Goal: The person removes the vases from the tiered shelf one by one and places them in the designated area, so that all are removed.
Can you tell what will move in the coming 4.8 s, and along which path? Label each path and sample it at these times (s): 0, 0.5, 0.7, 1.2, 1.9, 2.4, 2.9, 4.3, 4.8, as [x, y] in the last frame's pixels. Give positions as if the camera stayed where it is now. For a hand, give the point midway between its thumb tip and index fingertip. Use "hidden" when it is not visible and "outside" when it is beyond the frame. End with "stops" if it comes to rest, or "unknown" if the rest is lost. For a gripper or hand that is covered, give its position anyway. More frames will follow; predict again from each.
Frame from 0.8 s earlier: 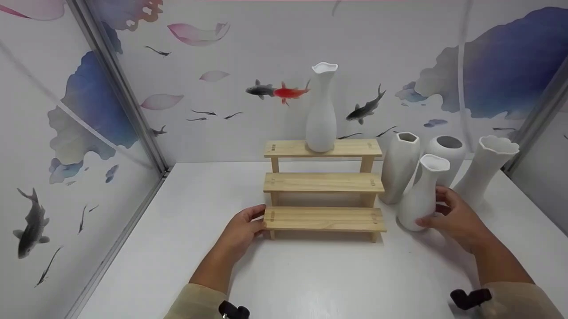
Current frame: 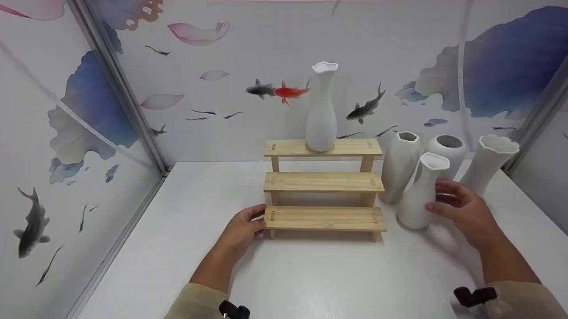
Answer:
white vase with slender neck and wavy rim: [321, 113] [321, 113] [321, 113] [321, 113] [321, 113] [321, 113] [321, 113] [330, 114] [351, 139]
right hand: [430, 194] [437, 187] [434, 189] [407, 196] [377, 181] [357, 153] [342, 134] [333, 128] [352, 153]

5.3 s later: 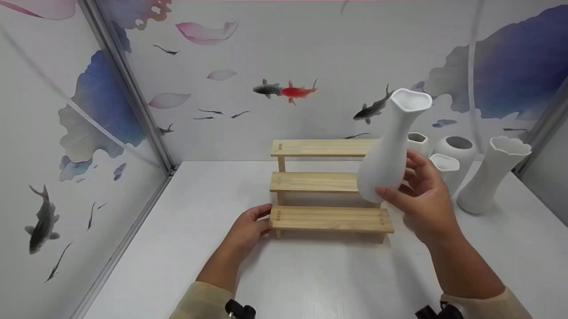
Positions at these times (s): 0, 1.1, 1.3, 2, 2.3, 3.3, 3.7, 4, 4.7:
white vase with slender neck and wavy rim: [390, 152] [501, 151] [501, 158] [485, 183] [481, 189] [474, 202] stops
right hand: [390, 169] [489, 168] [491, 173] [482, 193] [480, 202] [473, 211] [473, 209] [479, 207] unknown

